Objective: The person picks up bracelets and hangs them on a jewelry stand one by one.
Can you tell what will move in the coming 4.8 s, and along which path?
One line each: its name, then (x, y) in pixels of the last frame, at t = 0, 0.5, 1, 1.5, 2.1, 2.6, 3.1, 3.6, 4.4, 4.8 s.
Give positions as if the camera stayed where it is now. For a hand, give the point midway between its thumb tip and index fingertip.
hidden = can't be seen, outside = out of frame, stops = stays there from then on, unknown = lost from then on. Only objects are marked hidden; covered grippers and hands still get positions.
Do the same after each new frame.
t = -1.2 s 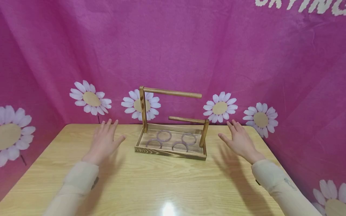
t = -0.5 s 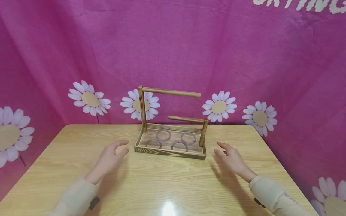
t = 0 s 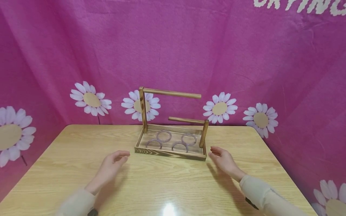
wooden jewelry stand: (171, 140) (171, 140) (171, 140) (172, 142) (172, 142) (172, 143) (172, 148) (172, 153) (172, 158) (171, 158)
translucent purple bracelet: (189, 140) (189, 140) (189, 140) (189, 140) (189, 141) (189, 142) (189, 146) (190, 150) (190, 154) (190, 154)
translucent purple bracelet: (180, 148) (180, 148) (180, 148) (181, 149) (181, 150) (182, 151) (182, 156) (182, 162) (182, 167) (182, 167)
left hand: (133, 152) (135, 159) (136, 159) (139, 146) (144, 139) (145, 142) (143, 147) (142, 151) (141, 157) (141, 157)
right hand: (211, 148) (203, 143) (204, 143) (205, 143) (203, 142) (204, 143) (205, 148) (206, 154) (207, 158) (207, 158)

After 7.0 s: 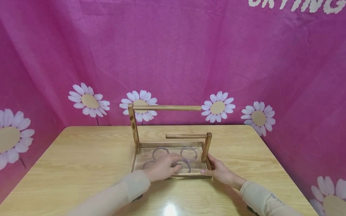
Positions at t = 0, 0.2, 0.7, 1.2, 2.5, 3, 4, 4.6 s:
translucent purple bracelet: (189, 154) (189, 154) (189, 154) (192, 155) (194, 157) (195, 155) (182, 156) (166, 156)
left hand: (185, 160) (189, 157) (194, 152) (197, 153) (197, 154) (198, 152) (188, 153) (172, 153)

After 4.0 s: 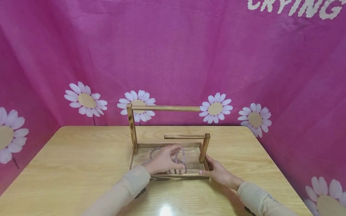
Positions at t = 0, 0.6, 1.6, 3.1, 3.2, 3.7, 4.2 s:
translucent purple bracelet: (181, 157) (165, 157) (162, 138) (180, 135) (181, 135) (186, 135) (190, 135)
left hand: (186, 154) (170, 153) (167, 137) (183, 135) (184, 134) (189, 135) (193, 133)

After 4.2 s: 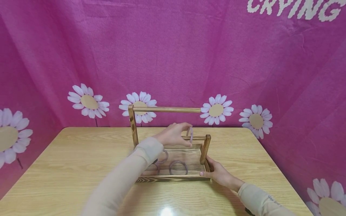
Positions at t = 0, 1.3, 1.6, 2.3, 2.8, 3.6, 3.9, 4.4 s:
translucent purple bracelet: (191, 136) (197, 141) stops
left hand: (193, 134) (198, 140) (199, 137) (199, 128) (194, 123) (176, 141) (173, 149) (173, 159)

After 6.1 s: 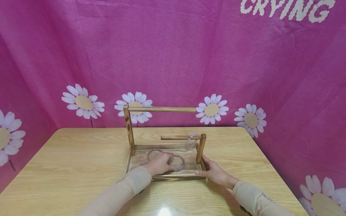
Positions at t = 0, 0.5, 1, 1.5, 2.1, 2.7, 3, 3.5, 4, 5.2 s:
translucent purple bracelet: (176, 163) (177, 163) (179, 162) (180, 162) (177, 159) (170, 160) (168, 161) (162, 158) (157, 153) (168, 136)
left hand: (178, 160) (181, 161) (183, 159) (183, 159) (182, 155) (176, 156) (176, 159) (168, 155) (162, 151) (172, 134)

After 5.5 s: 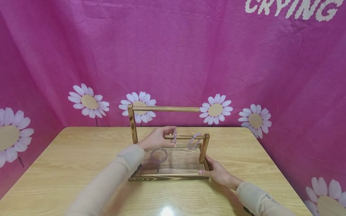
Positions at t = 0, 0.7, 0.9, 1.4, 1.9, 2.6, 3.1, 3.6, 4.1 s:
left hand: (179, 135) (183, 138) (183, 137) (182, 136) (177, 130) (165, 134) (159, 148) (154, 165) (147, 158)

